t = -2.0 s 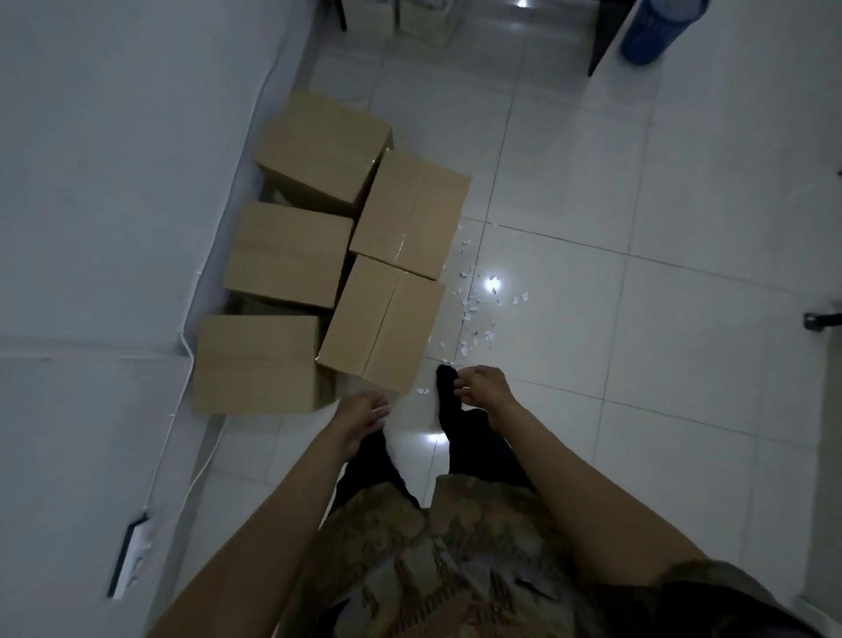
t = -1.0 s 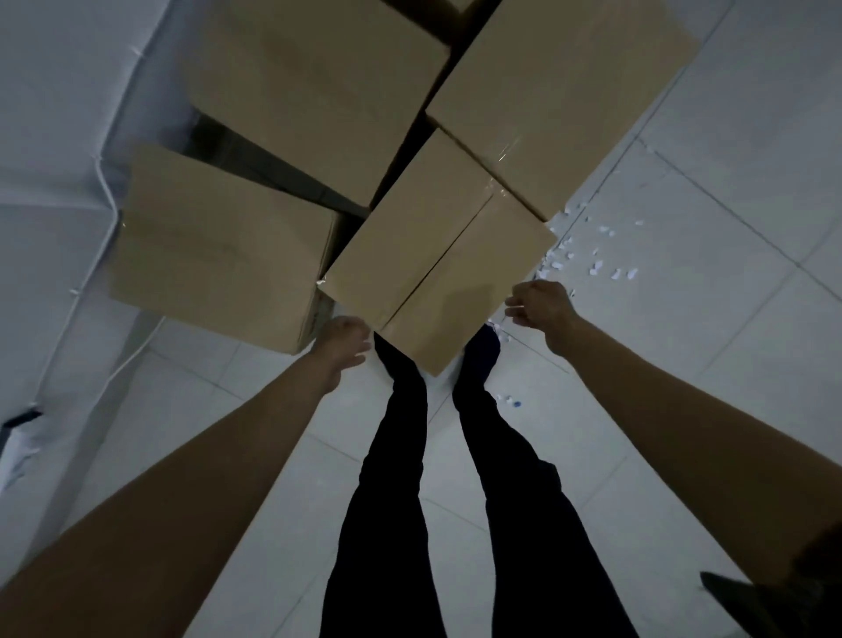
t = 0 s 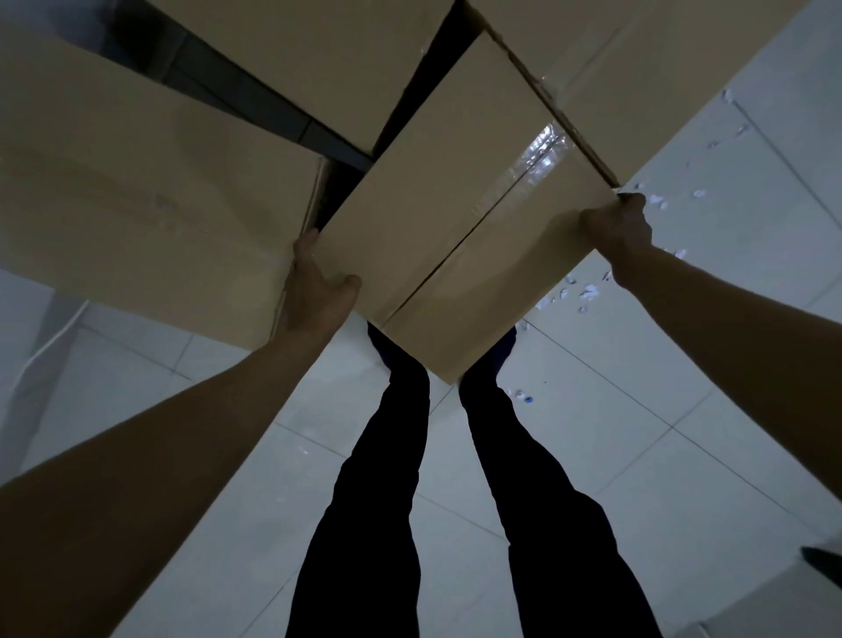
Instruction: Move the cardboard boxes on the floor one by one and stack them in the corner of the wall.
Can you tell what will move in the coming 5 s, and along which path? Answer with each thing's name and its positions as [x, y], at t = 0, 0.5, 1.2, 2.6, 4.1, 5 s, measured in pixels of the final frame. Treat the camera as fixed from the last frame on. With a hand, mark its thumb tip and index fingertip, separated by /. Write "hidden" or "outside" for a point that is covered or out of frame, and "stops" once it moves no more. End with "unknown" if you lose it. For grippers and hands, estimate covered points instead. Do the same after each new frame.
brown cardboard box: [463, 213] [464, 234] [548, 396] outside outside outside
left hand: [353, 279]/[308, 232] [356, 276]/[312, 252] outside/[108, 504] outside outside outside
right hand: [592, 215]/[621, 205] [597, 248]/[618, 231] outside unknown

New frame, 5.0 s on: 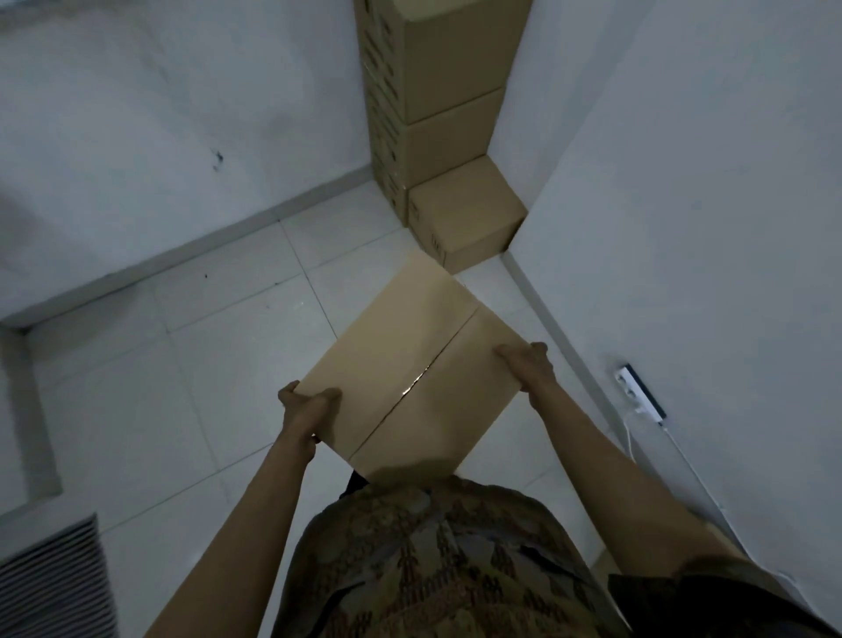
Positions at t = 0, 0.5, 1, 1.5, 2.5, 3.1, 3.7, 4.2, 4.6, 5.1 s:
brown cardboard box: [413, 372] [404, 334] [378, 289] [417, 271] [445, 260] [461, 253] [459, 250] [483, 232] [479, 218] [479, 218]
left hand: [340, 390]/[304, 386] [306, 292]/[276, 293] [303, 192]/[270, 194] [346, 143]/[324, 142] [390, 146]/[381, 146] [411, 143]/[400, 150] [413, 141]/[397, 157] [426, 136]/[421, 143] [422, 135]/[419, 143] [406, 121]/[402, 135]
right hand: [496, 347]/[529, 351] [457, 272]/[490, 284] [435, 188]/[464, 210] [480, 144]/[504, 180] [506, 141]/[524, 156] [504, 165]/[503, 180] [492, 183]/[453, 208] [487, 183]/[469, 186] [483, 194]/[462, 206] [482, 179]/[476, 185]

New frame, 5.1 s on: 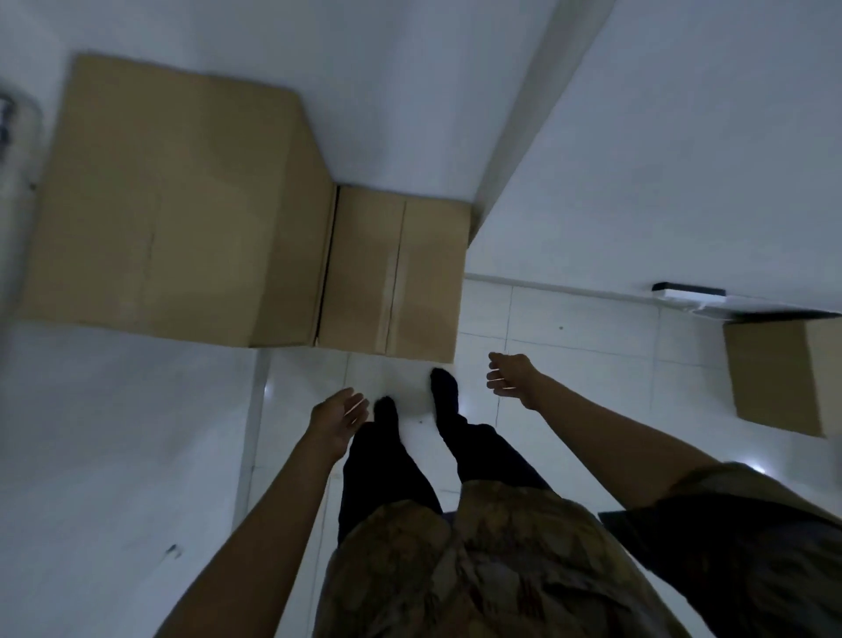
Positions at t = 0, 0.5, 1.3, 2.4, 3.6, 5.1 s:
left hand: [354, 394]/[357, 396] [363, 413]/[366, 412] [533, 502]/[536, 507] [827, 593]/[836, 603] outside outside
right hand: [488, 359]/[490, 371] [508, 439]/[504, 451] [630, 587]/[625, 587] outside outside outside

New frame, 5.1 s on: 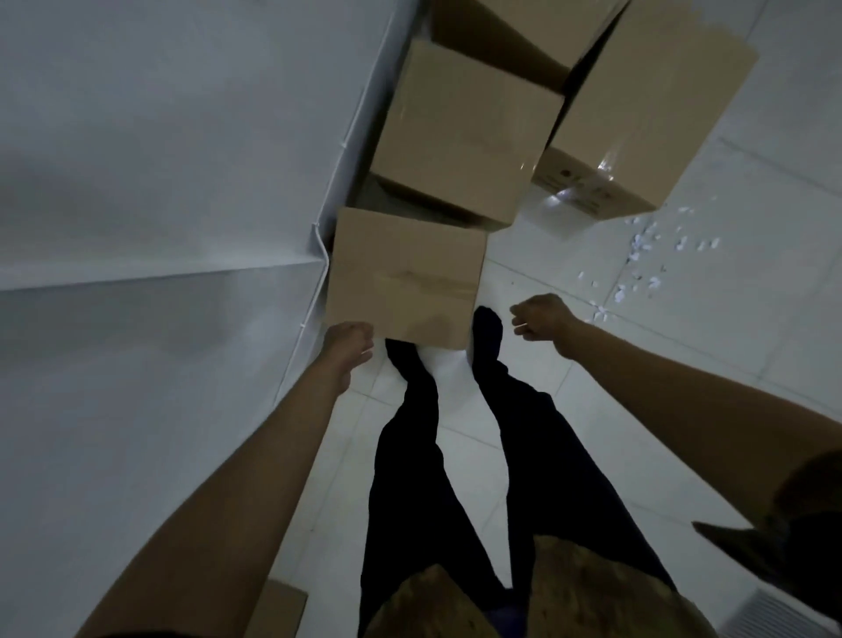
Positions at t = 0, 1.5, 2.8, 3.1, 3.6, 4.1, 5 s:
brown cardboard box: [405, 279] [427, 293] [443, 294] [443, 311] [414, 425] [410, 590] outside
left hand: [372, 327]/[374, 329] [360, 307]/[339, 309] [338, 411]/[298, 394] [379, 452]/[340, 437] [418, 611]/[400, 590] outside outside
right hand: [509, 313]/[514, 319] [467, 294]/[481, 301] [544, 310]/[569, 279] [548, 297]/[565, 259] [439, 443]/[466, 386] outside/[398, 600] outside

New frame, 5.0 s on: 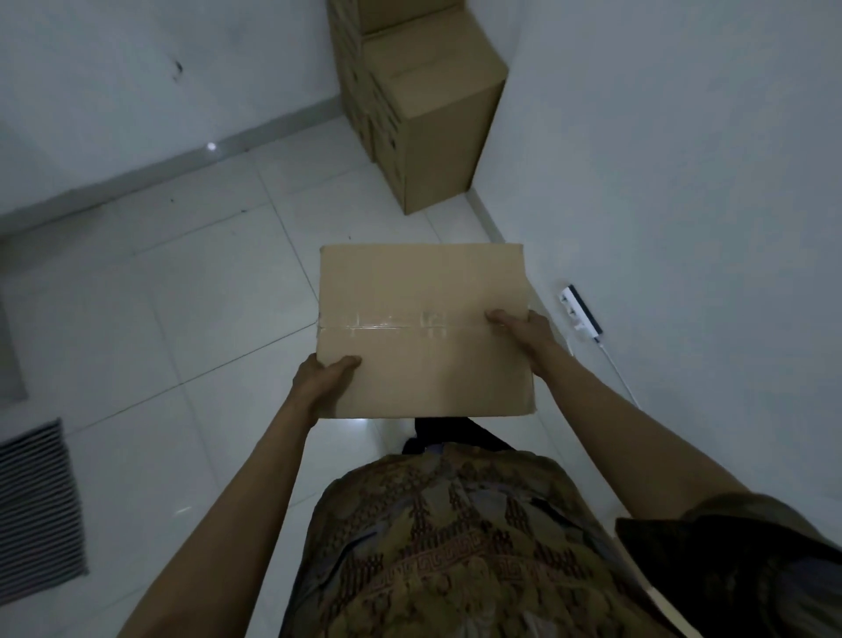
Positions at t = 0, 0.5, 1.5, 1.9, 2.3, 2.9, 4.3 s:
brown cardboard box: [425, 329] [382, 268] [324, 156] [349, 87] [396, 48] [405, 48] [455, 29]
left hand: [357, 354]/[330, 356] [312, 270]/[289, 287] [225, 104]/[216, 125] [263, 27]/[253, 56] outside/[308, 21] outside outside
right hand: [487, 308]/[505, 315] [426, 207]/[447, 222] [328, 35]/[373, 56] outside outside outside/[417, 13] outside/[463, 2]

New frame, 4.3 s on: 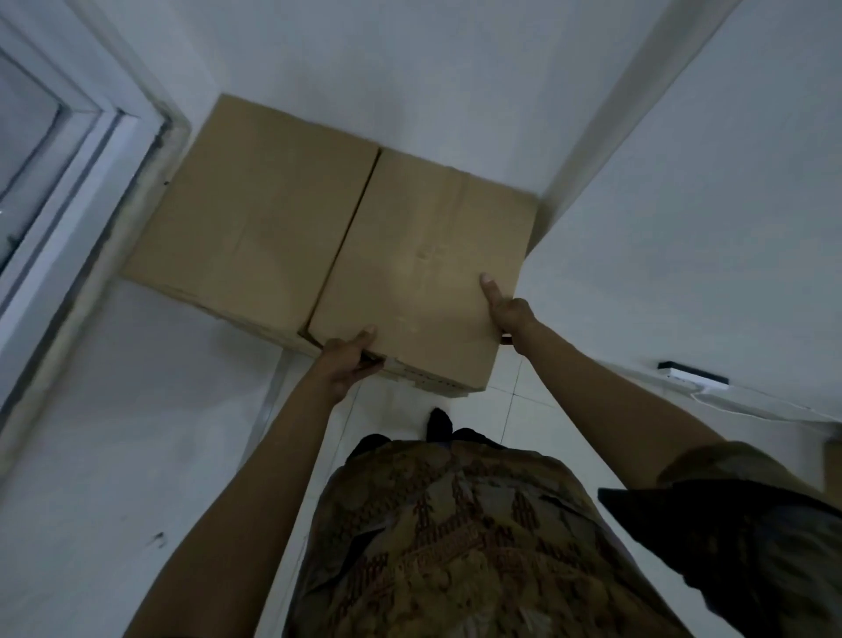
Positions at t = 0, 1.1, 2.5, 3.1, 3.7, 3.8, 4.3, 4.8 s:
left hand: [375, 327]/[367, 340] [379, 461]/[378, 454] outside/[677, 632] [838, 637]/[822, 627] outside outside outside outside
right hand: [483, 271]/[493, 306] [496, 467]/[472, 484] outside outside outside outside outside outside

